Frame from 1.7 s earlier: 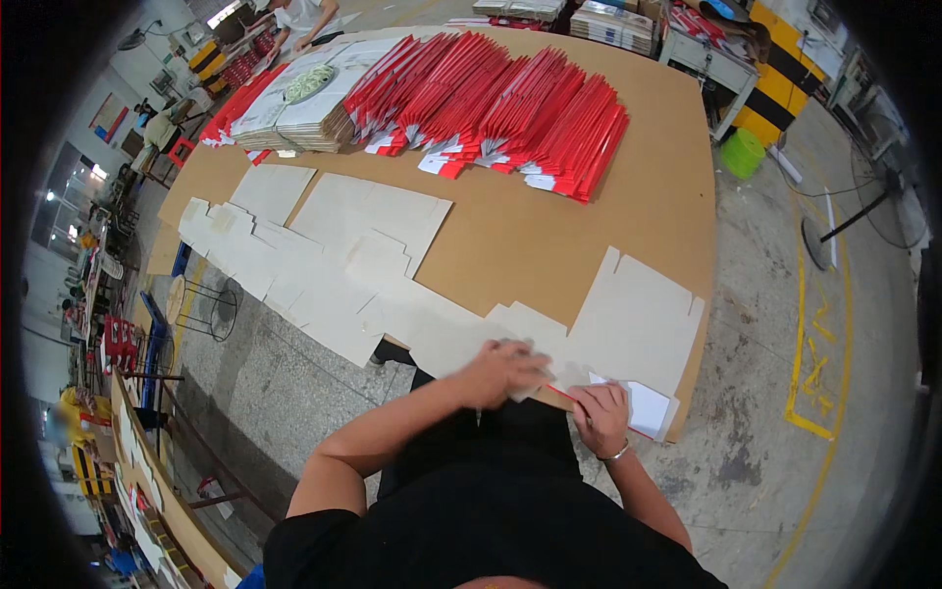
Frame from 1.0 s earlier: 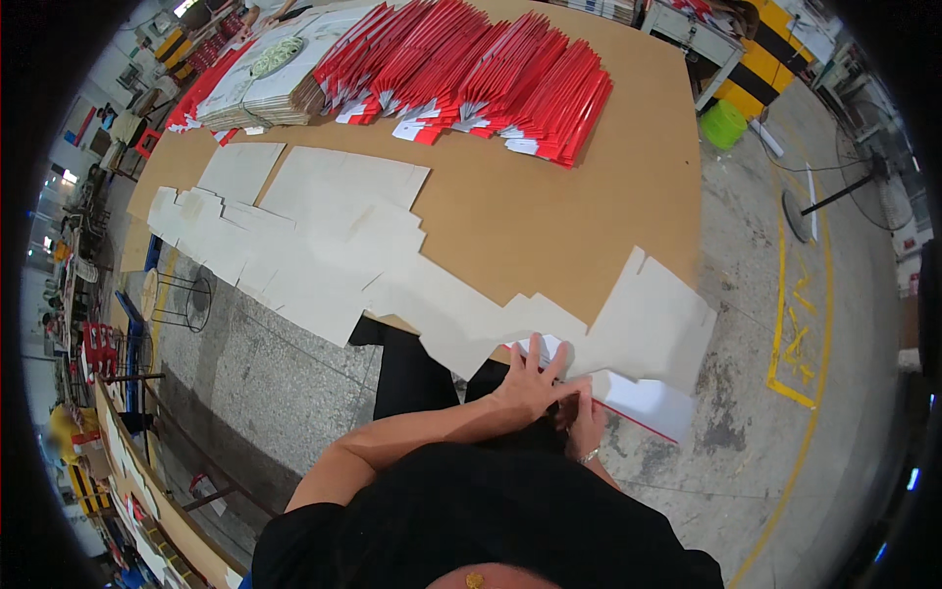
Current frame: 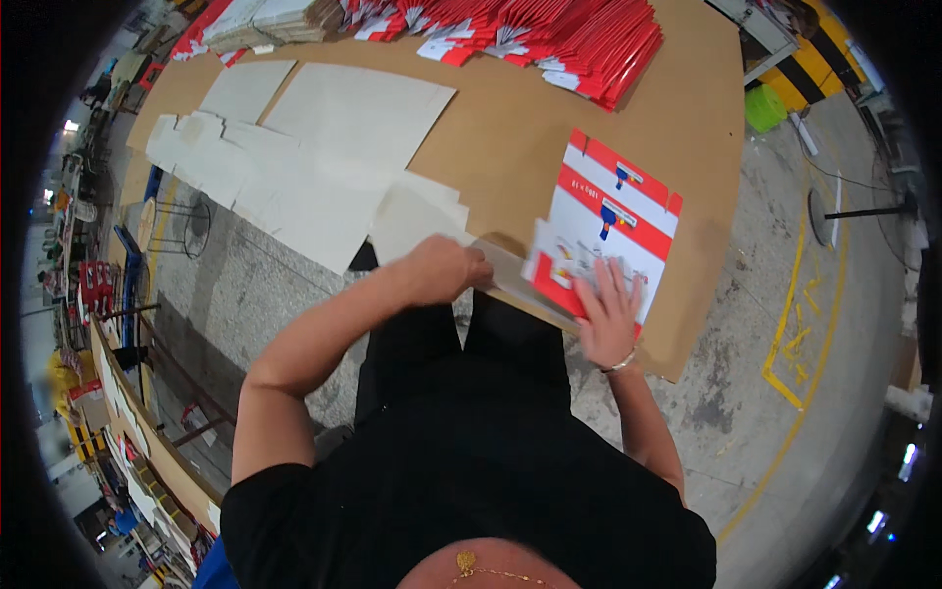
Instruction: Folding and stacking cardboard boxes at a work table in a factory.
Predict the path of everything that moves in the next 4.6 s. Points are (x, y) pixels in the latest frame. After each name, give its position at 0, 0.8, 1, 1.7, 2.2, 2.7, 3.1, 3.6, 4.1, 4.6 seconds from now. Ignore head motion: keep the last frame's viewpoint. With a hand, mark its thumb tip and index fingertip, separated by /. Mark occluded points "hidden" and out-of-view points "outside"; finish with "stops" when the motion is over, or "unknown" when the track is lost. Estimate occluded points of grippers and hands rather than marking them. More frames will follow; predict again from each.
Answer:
red and white cardboard box blank: (586, 247) (591, 255) (591, 252) (601, 253) (603, 253) (606, 253) (627, 220) (657, 249) (645, 86) (634, 81)
left hand: (468, 285)/(479, 277) (421, 264)/(451, 236) (445, 217)/(430, 180) (509, 276)/(531, 242) (522, 282)/(540, 242) (537, 291)/(547, 248) (532, 227)/(528, 184) (497, 231)/(503, 196) stops
right hand: (572, 317)/(571, 280) (562, 313)/(572, 268) (562, 314)/(571, 270) (558, 311)/(542, 289) (556, 307)/(544, 284) (554, 307)/(546, 280) (624, 298)/(627, 266) (719, 310)/(735, 269) (648, 91)/(658, 87) (638, 121)/(640, 112)

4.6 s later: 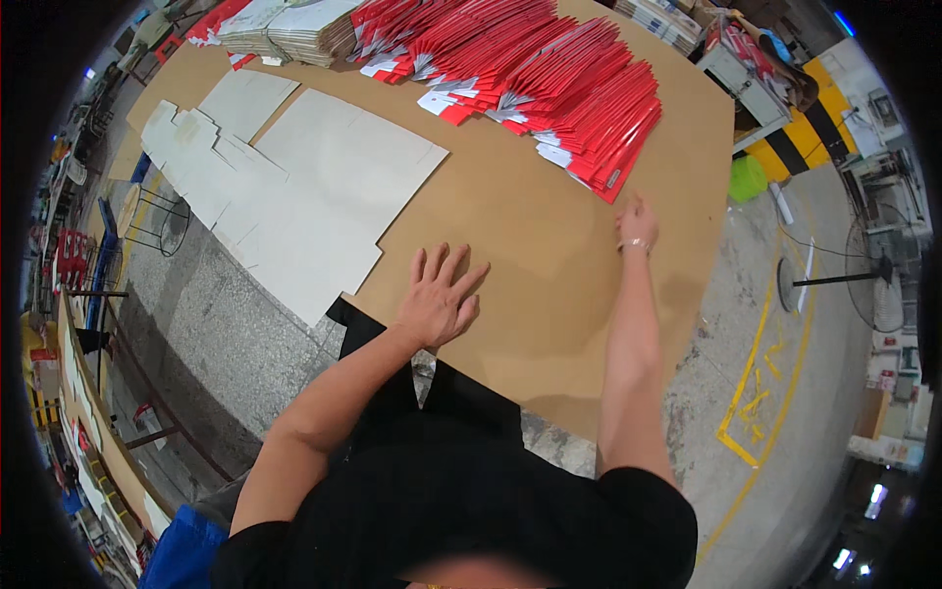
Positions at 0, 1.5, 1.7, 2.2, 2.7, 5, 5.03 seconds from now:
red and white cardboard box blank: (283, 199) (522, 331) (529, 334) (531, 334) (561, 365) (557, 328) (556, 327)
left hand: (471, 301)/(482, 267) (508, 370)/(525, 354) (480, 375)/(519, 366) (494, 397)/(539, 364) (514, 423)/(544, 391) (430, 291)/(432, 266) (439, 299)/(443, 270)
right hand: (626, 200)/(629, 190) (576, 382)/(597, 364) (526, 385)/(529, 373) (513, 418)/(519, 409) (568, 403)/(579, 386) (516, 387)/(507, 358) (516, 386)/(505, 359)

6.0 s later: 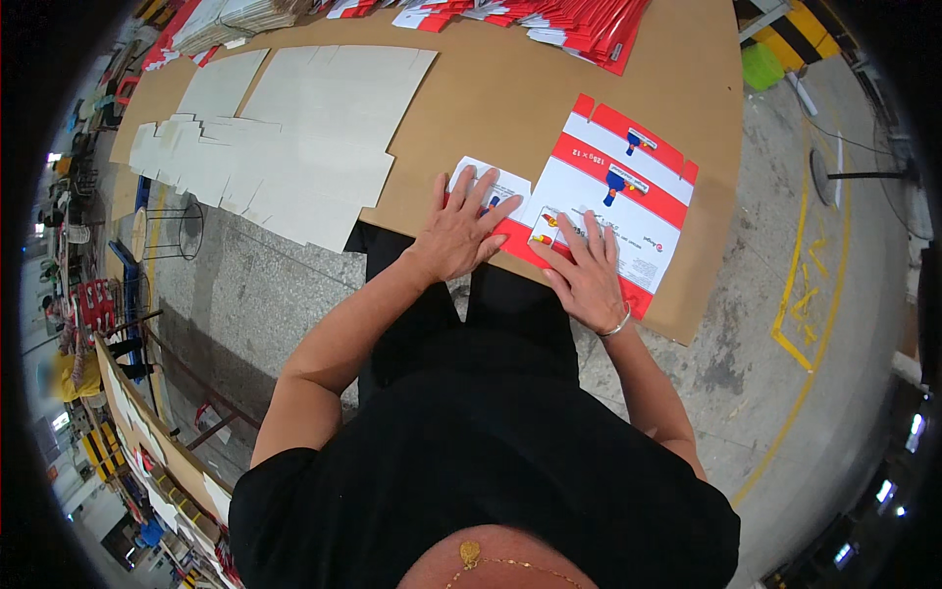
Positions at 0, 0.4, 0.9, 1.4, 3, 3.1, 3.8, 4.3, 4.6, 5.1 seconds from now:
red and white cardboard box blank: (592, 209) (591, 209) (593, 211) (597, 212) (633, 30) (630, 38) stops
red and white cardboard box blank: (280, 150) (280, 150) (280, 150) (280, 150) (280, 150) (280, 150) (273, 147) (409, 183) (437, 188) (450, 200)
left hand: (502, 240)/(514, 199) (513, 230)/(529, 194) (512, 215)/(515, 173) (525, 187)/(517, 143) (477, 184)/(472, 146) (479, 182)/(476, 144) (389, 158)/(372, 122) (419, 196)/(402, 165) (424, 235)/(411, 188) (304, 239)/(275, 232)
right hand: (549, 271)/(535, 244) (546, 268)/(537, 240) (543, 266)/(541, 233) (545, 265)/(542, 235) (669, 34)/(656, 32) (676, 36)/(665, 35) (656, 267)/(658, 248) (475, 304)/(441, 256) (529, 316)/(506, 268) (582, 286)/(571, 270)

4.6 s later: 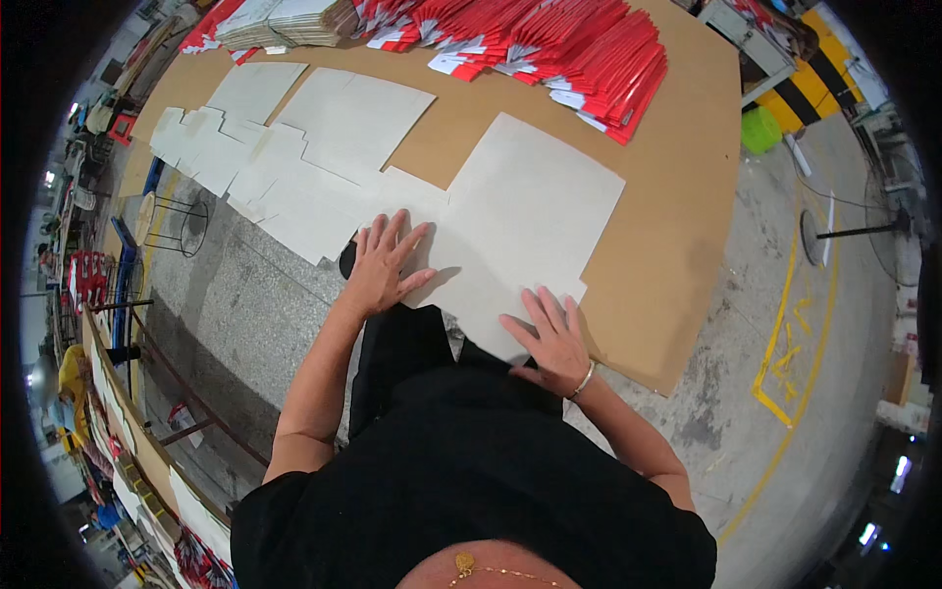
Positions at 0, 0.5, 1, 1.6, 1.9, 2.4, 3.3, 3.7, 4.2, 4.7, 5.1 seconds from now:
red and white cardboard box blank: (449, 233) (465, 246) (486, 259) (462, 228) (527, 84) (521, 236) (594, 287) (602, 295) (633, 332) (580, 264) (622, 281)
red and white cardboard box blank: hidden hidden hidden (508, 292) (478, 255) (366, 127) (358, 171) stops
left hand: (432, 276)/(425, 229) (318, 262)/(291, 249) (346, 247)/(335, 245) (318, 227)/(325, 215) (321, 224)/(311, 216) (208, 184)/(194, 184) (577, 339)/(600, 324) (564, 316)/(597, 295) (573, 374)/(609, 345) (470, 327)/(483, 269) (487, 289)/(498, 284)
right hand: (521, 363)/(506, 316) (575, 338)/(567, 322) (584, 376)/(554, 358) (603, 347)/(596, 325) (649, 339)/(641, 332) (643, 370)/(641, 358) (634, 347)/(656, 326) (600, 346)/(603, 335) (630, 369)/(622, 365) (564, 320)/(571, 283) (598, 346)/(606, 314)

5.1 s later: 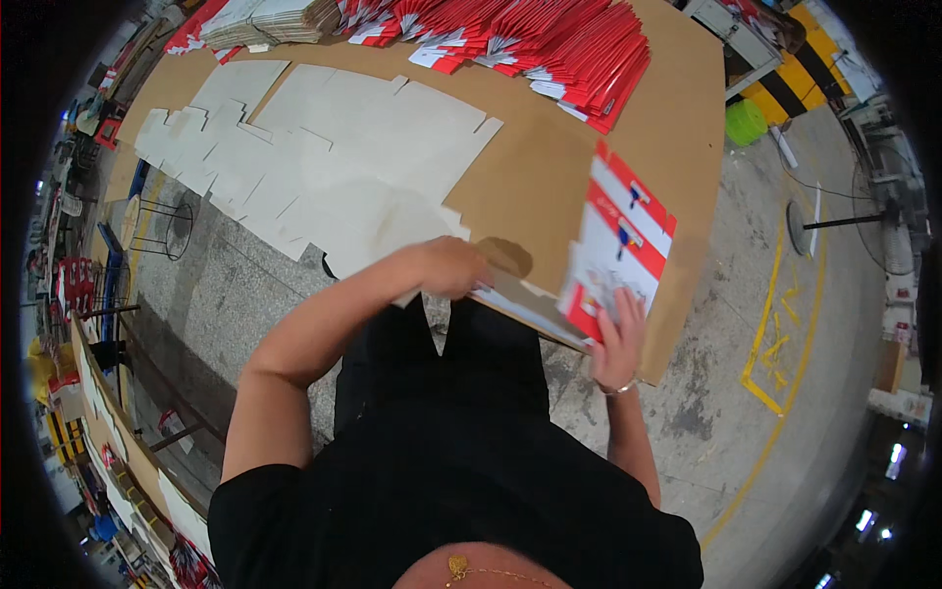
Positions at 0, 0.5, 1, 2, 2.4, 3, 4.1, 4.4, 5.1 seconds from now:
red and white cardboard box blank: (603, 268) (602, 275) (601, 274) (611, 263) (608, 267) (612, 274) (633, 111) (622, 103) (627, 104)
red and white cardboard box blank: (330, 162) (330, 162) (330, 162) (330, 162) (330, 162) (330, 162) (330, 162) (330, 162) (464, 230)
left hand: (467, 281)/(479, 276) (471, 300)/(488, 278) (463, 221)/(425, 180) (516, 289)/(536, 256) (524, 282)/(548, 252) (532, 262)/(535, 222) (488, 269)/(501, 236) (488, 267)/(502, 235) (528, 298)/(525, 238)
right hand: (582, 334)/(588, 302) (560, 330)/(572, 292) (560, 332)/(566, 288) (553, 327)/(540, 302) unknown

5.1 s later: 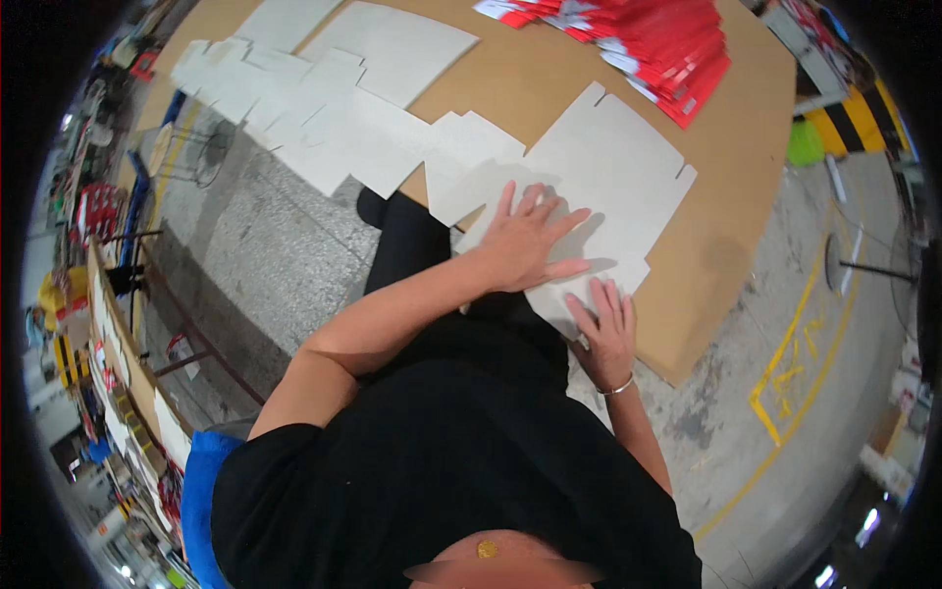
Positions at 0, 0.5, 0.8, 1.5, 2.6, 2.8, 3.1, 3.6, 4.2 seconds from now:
red and white cardboard box blank: (518, 188) (575, 229) (587, 241) (613, 291) (636, 242) (624, 220) (627, 240) stops
left hand: (568, 271)/(575, 209) (564, 255)/(569, 240) (529, 283)/(567, 272) (567, 330)/(612, 313) (497, 238)/(505, 232) (514, 209)/(513, 193) (487, 242)/(506, 227) (480, 159)/(466, 135) (536, 250)/(562, 212)
right hand: (582, 334)/(576, 300) (660, 303)/(695, 286) (585, 295)/(589, 278) (605, 327)/(581, 332) (608, 298)/(615, 271) (593, 295)/(588, 267) (580, 287)/(592, 247) (581, 292)/(587, 249) (578, 291)/(558, 268)

